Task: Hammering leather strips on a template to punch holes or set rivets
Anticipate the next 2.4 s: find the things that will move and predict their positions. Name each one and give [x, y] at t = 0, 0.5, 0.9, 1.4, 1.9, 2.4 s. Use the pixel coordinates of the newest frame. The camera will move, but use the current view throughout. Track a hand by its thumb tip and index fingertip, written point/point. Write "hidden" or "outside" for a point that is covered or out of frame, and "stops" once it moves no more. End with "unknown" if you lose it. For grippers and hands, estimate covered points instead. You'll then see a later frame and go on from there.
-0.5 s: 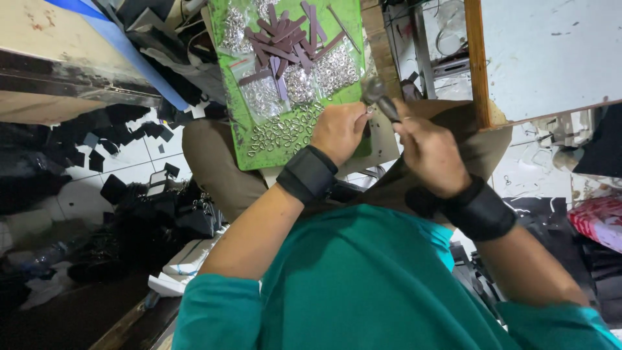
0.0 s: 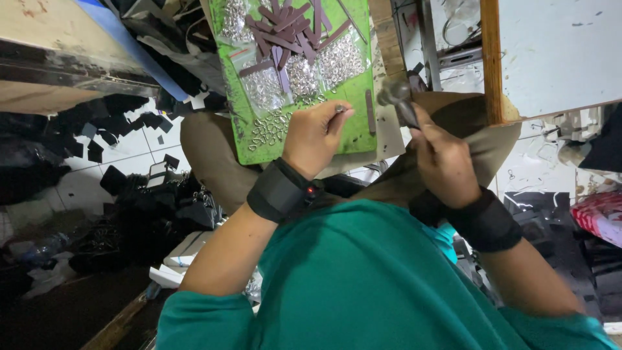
metal hammer with dark handle: [404, 107] [402, 130] [399, 134] [413, 130] [413, 131] [418, 130]
small silver metal clasp: [340, 110] [361, 123] [368, 124] [368, 124] [368, 125] [374, 127]
left hand: [349, 115]/[349, 114] [366, 128]/[369, 126] [372, 129]/[374, 129] [372, 128]/[373, 131] [373, 129]/[372, 129] [369, 131]/[365, 140]
right hand: [411, 131]/[409, 102] [412, 156]/[409, 129] [410, 158]/[407, 134] [423, 155]/[420, 129] [423, 154]/[421, 127] [429, 159]/[428, 129]

